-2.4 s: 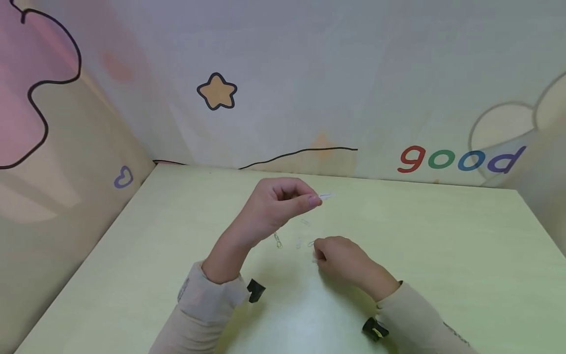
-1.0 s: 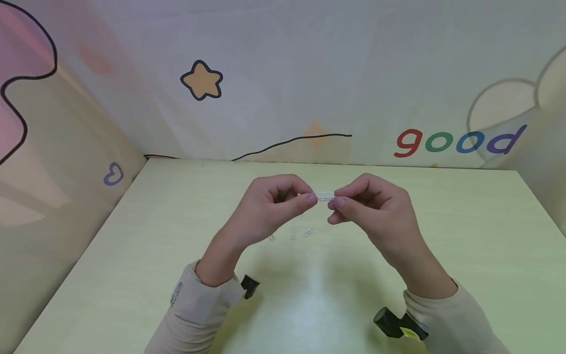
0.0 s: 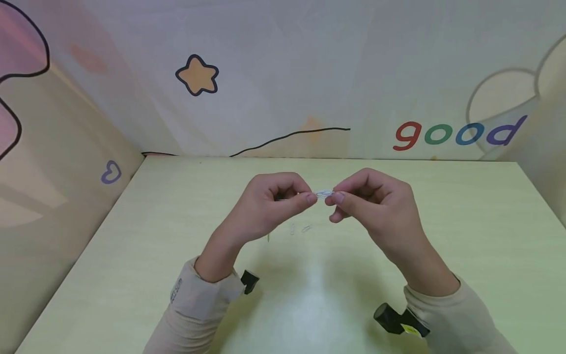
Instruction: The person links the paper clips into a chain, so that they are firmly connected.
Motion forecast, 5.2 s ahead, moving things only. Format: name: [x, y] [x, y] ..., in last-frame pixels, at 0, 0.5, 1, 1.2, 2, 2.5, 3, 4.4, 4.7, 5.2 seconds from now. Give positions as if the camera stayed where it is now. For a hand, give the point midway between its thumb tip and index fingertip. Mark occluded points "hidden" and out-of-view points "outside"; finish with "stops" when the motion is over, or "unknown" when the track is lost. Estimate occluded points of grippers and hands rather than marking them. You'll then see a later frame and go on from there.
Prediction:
paper clip chain: [268, 236] [269, 237] [266, 234] [276, 229] [335, 240] [307, 245] [268, 233] [282, 237] [317, 193] [269, 233]
white paper clip: [326, 194] [327, 193] [336, 189] [336, 189] [329, 203] [327, 202] [320, 192] [315, 184] [321, 190] [322, 193]
left hand: [313, 201] [313, 200] [308, 197] [309, 197] [329, 212] [320, 210] [311, 201] [306, 197] [311, 204] [312, 206]
right hand: [333, 196] [335, 196] [346, 191] [345, 191] [338, 203] [337, 200] [324, 197] [316, 230] stops

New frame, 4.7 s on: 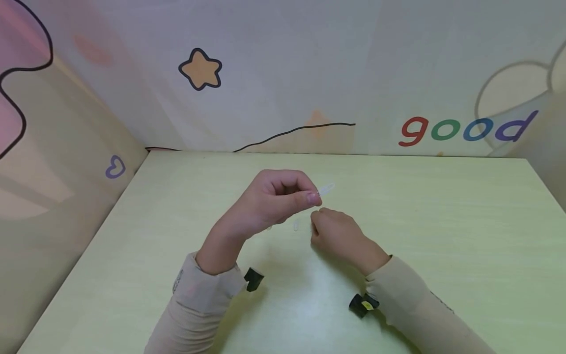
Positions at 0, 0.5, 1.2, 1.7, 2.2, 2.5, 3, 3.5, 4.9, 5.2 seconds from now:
paper clip chain: [322, 191] [273, 230] [270, 228] [272, 231] [281, 235] [277, 230] [270, 229] [274, 232] [276, 232] [282, 234]
white paper clip: hidden hidden hidden hidden hidden hidden [319, 223] [342, 186] [331, 195] [331, 197]
right hand: [320, 229] [320, 229] [321, 224] [321, 223] [321, 226] [322, 229] [322, 220] [342, 190] [334, 199] [332, 205]

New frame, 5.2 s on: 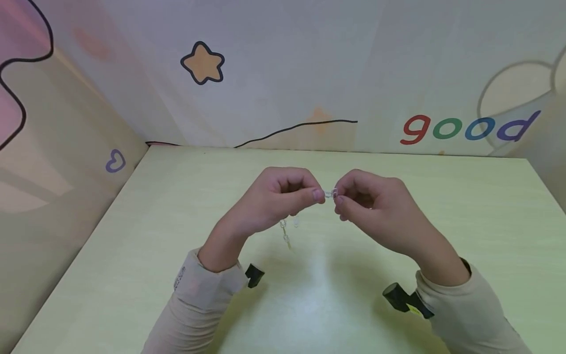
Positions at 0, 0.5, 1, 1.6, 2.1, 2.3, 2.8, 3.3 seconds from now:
paper clip chain: [285, 230] [283, 230] [294, 247] [296, 248] [274, 234] [276, 238] [269, 234] [276, 232]
white paper clip: [335, 193] [340, 195] [347, 199] [339, 207] [325, 187] [325, 187] [322, 191] [326, 193]
left hand: [319, 199] [317, 196] [336, 217] [326, 213] [312, 199] stops
right hand: [335, 201] [344, 201] [356, 201] [347, 210] [321, 206] [310, 214] [295, 214] [301, 215]

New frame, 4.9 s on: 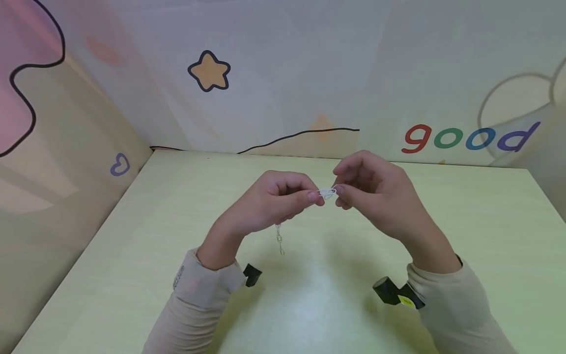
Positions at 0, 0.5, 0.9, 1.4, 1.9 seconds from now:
paper clip chain: [279, 236] [278, 232] [285, 236] [286, 239] [303, 219]
white paper clip: [331, 194] [333, 192] [335, 188] [341, 180] [335, 185]
left hand: [317, 199] [318, 198] [319, 199] [321, 201] [329, 194]
right hand: [336, 184] [337, 185] [339, 183] [349, 173] [341, 181]

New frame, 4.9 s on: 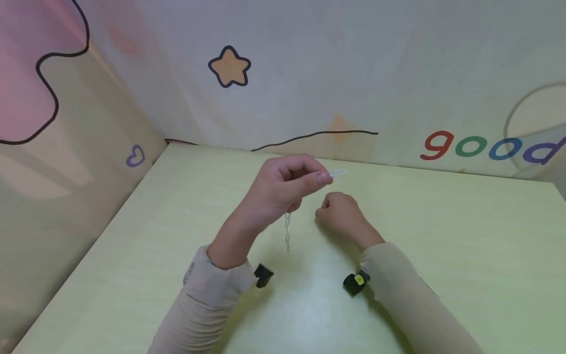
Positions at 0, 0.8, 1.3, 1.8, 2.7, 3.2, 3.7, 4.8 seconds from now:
white paper clip: [338, 173] [332, 169] [335, 170] [335, 171] [343, 182] [342, 188] [341, 190] [339, 183]
white paper clip: [321, 210] [321, 210] [325, 215] [330, 220] [365, 179] [355, 185] [350, 194] [355, 188]
right hand: [325, 211] [322, 204] [321, 208] [331, 214] [361, 186] [355, 191] [350, 198] [348, 195]

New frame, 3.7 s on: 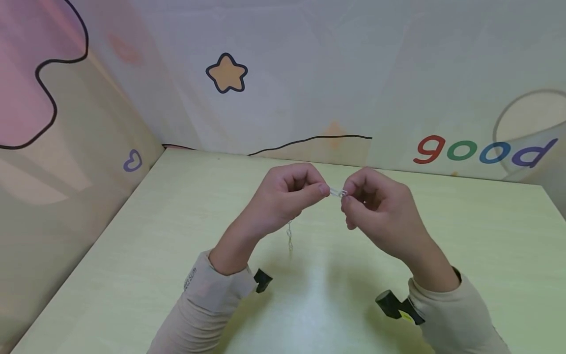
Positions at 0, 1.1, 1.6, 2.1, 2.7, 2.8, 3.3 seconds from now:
paper clip chain: [289, 233] [292, 232] [294, 234] [297, 233] [288, 230] [286, 228] [338, 193]
white paper clip: [343, 195] [347, 190] [345, 188] [341, 186] [347, 189] [353, 188] [403, 164]
right hand: [345, 200] [343, 197] [339, 194] [339, 195] [351, 195] [355, 194] [407, 171]

